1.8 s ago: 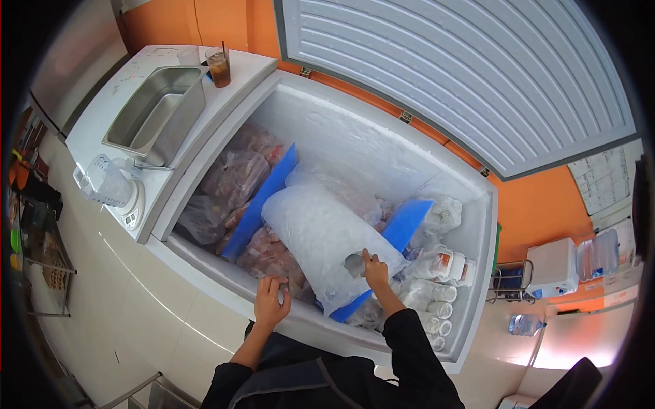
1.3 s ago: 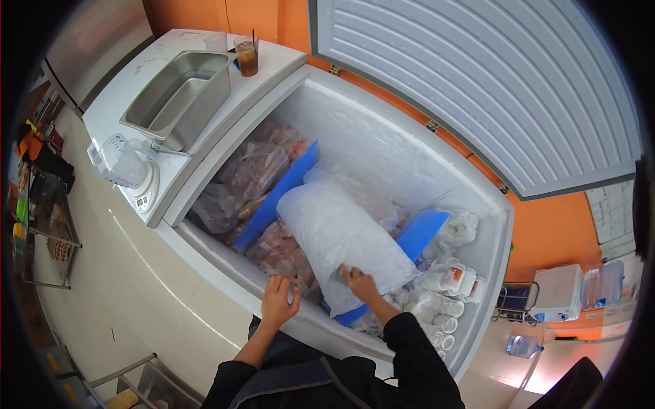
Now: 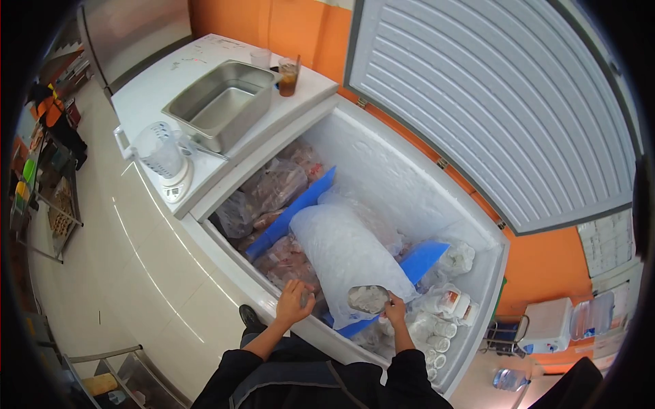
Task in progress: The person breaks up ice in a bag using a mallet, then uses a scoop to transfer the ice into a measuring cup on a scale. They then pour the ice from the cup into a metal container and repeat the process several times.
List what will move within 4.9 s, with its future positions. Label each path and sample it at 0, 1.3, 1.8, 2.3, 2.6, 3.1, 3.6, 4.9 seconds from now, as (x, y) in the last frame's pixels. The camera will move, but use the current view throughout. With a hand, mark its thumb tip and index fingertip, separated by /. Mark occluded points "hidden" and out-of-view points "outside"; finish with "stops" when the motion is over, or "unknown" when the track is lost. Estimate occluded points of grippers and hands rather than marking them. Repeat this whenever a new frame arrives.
metal ice scoop: (369, 299) (156, 121) (308, 220) (374, 296) (352, 297) (364, 301) (351, 303) (346, 307)
large plastic bag of ice: (346, 258) (346, 258) (346, 258) (346, 258) (346, 258) (346, 258) (349, 261) (357, 250)
left hand: (309, 294)/(308, 289) (199, 364)/(196, 365) (197, 334)/(197, 332) (229, 342)/(229, 340) (233, 346)/(232, 343) (311, 285)/(312, 276) (317, 279)/(326, 292) (342, 265)/(344, 258)
right hand: (388, 302)/(387, 291) (170, 96)/(171, 104) (335, 232)/(329, 221) (389, 300)/(389, 284) (363, 302)/(357, 290) (372, 306)/(373, 293) (362, 308)/(363, 294) (343, 317)/(345, 314)

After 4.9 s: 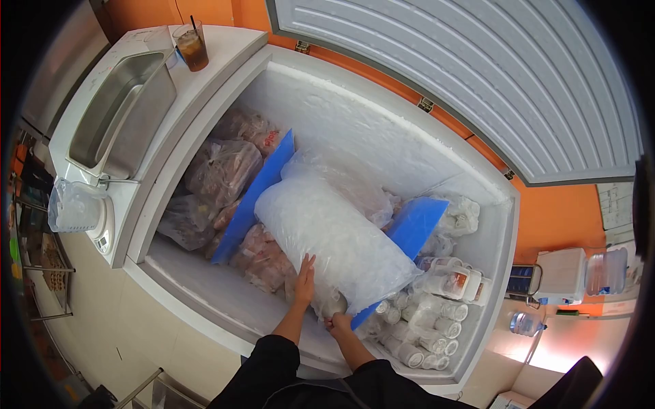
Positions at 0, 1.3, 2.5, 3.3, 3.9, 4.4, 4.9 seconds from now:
metal ice scoop: (334, 306) (367, 265) (61, 188) (58, 177) (45, 189) (105, 284) (90, 325)
large plastic bag of ice: (331, 241) (342, 217) (321, 231) stops
left hand: (314, 268)/(315, 256) (339, 271)/(337, 259) (124, 378)/(119, 369) (130, 380)/(127, 375) (130, 378)/(127, 371) (114, 353)/(115, 339) (105, 355)/(117, 356)
right hand: (332, 319)/(334, 313) (369, 283)/(377, 269) (69, 208)/(73, 178) (65, 180)/(70, 174) (53, 204)/(55, 188) (117, 314)/(126, 297) (102, 341)/(114, 336)

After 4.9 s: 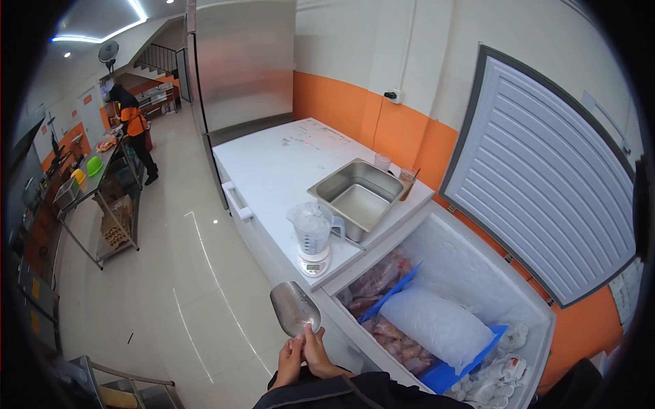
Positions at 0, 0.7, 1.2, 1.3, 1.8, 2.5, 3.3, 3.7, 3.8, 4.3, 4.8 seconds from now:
metal ice scoop: (296, 310) (209, 311) (209, 298) (208, 295) (207, 300) (201, 311) (200, 319) (197, 326) (198, 330) (217, 349) (324, 311)
clear plastic measuring cup: (311, 229) (311, 229) (315, 229) (329, 219) (395, 201) (392, 187) (392, 176) (382, 188) (355, 200) (315, 229) (312, 229)
left hand: (296, 337)/(304, 344) (218, 322)/(227, 324) (217, 312)/(224, 313) (216, 308)/(223, 310) (214, 313)/(223, 315) (210, 324)/(218, 326) (211, 332)/(219, 333) (209, 341)/(217, 342) (209, 345)/(217, 346) (226, 366)/(236, 369) (324, 336)/(327, 342)
right hand: (308, 326)/(310, 329) (344, 219)/(344, 218) (345, 220)/(341, 232) (364, 212)/(358, 226) (410, 188)/(416, 203) (392, 188)/(404, 185) (381, 199)/(387, 191) (388, 201)/(392, 210) (368, 215)/(371, 224) (328, 238)/(333, 244) (357, 329)/(354, 327)

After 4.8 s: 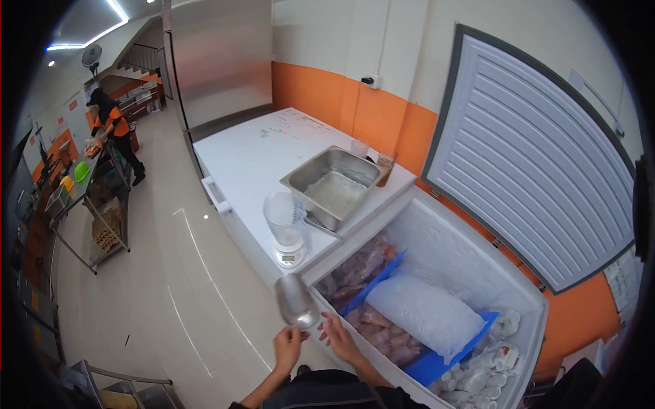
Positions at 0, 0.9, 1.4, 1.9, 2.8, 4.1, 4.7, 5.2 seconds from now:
metal ice scoop: (297, 303) (487, 371) (478, 367) (467, 358) (463, 356) (460, 357) (485, 365) (484, 395)
clear plastic measuring cup: (285, 218) (285, 218) (285, 218) (285, 218) (310, 178) (286, 219) stops
left hand: (297, 328)/(302, 334) (438, 355)/(436, 350) (316, 289)/(306, 280) (300, 286)/(293, 266) (325, 206)/(323, 208) (314, 240)/(304, 243) (448, 367)/(448, 363) (450, 359)/(450, 352)
right hand: (329, 321)/(326, 319) (473, 382)/(470, 382) (464, 377)/(461, 378) (452, 369)/(451, 371) (454, 354)/(452, 354) (454, 354)/(451, 353) (477, 377)/(474, 378) (485, 406)/(483, 408)

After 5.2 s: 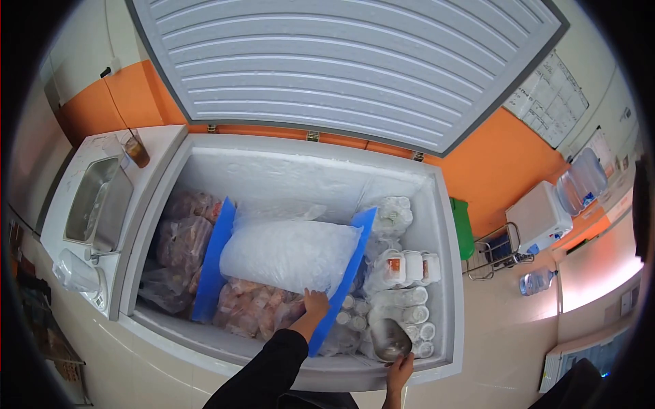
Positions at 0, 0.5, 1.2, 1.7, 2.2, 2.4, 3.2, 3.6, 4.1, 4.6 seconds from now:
metal ice scoop: (391, 340) (394, 340) (368, 303) (320, 281) (255, 281) (184, 294) outside outside outside outside
large plastic bag of ice: (292, 256) (289, 267) (281, 285) (273, 278) stops
metal mallet: (99, 254) (99, 254) (99, 254) (99, 254) (99, 254) (99, 254) (105, 257) (151, 277) (303, 274) (297, 310)
left hand: (327, 303)/(323, 294) (302, 323)/(303, 321) (269, 351)/(266, 348) (266, 340)/(264, 333) (255, 319)/(252, 314) (190, 326)/(198, 327) outside outside outside outside
right hand: (401, 354)/(401, 356) (402, 351)/(400, 354) (373, 313)/(370, 314) (321, 282)/(323, 278) (261, 299)/(258, 298) (191, 315)/(190, 310) (116, 265)/(110, 257) (169, 285)/(172, 281) (314, 300)/(317, 299) (308, 317)/(310, 312)

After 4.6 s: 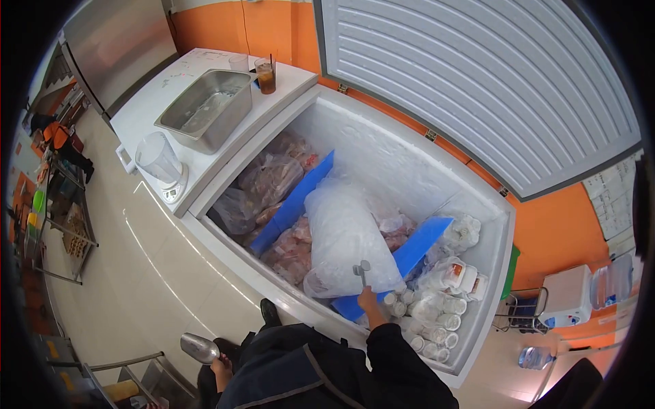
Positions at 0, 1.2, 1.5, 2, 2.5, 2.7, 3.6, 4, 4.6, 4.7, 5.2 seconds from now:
metal ice scoop: (201, 349) (210, 359) (240, 373) (253, 382) (249, 373) (251, 370) (252, 372) stops
metal mallet: (362, 274) (327, 214) (328, 262) (339, 250) (339, 272) (367, 248) (325, 234) (304, 232) (308, 244) (293, 227) (324, 246)
left hand: (215, 355)/(218, 353) (227, 364)/(232, 362) (252, 378)/(257, 377) (264, 384)/(269, 383) (261, 376)/(267, 376) (261, 375)/(269, 375) (261, 376)/(270, 375) stops
right hand: (367, 285)/(371, 281) (342, 239)/(346, 239) (343, 269)/(348, 269) (349, 269)/(355, 272) (355, 282)/(361, 287) (363, 270)/(367, 276) (338, 238)/(344, 240) (316, 232)/(325, 234) (315, 242)/(327, 245) (305, 229)/(314, 232) (336, 249)/(343, 252)

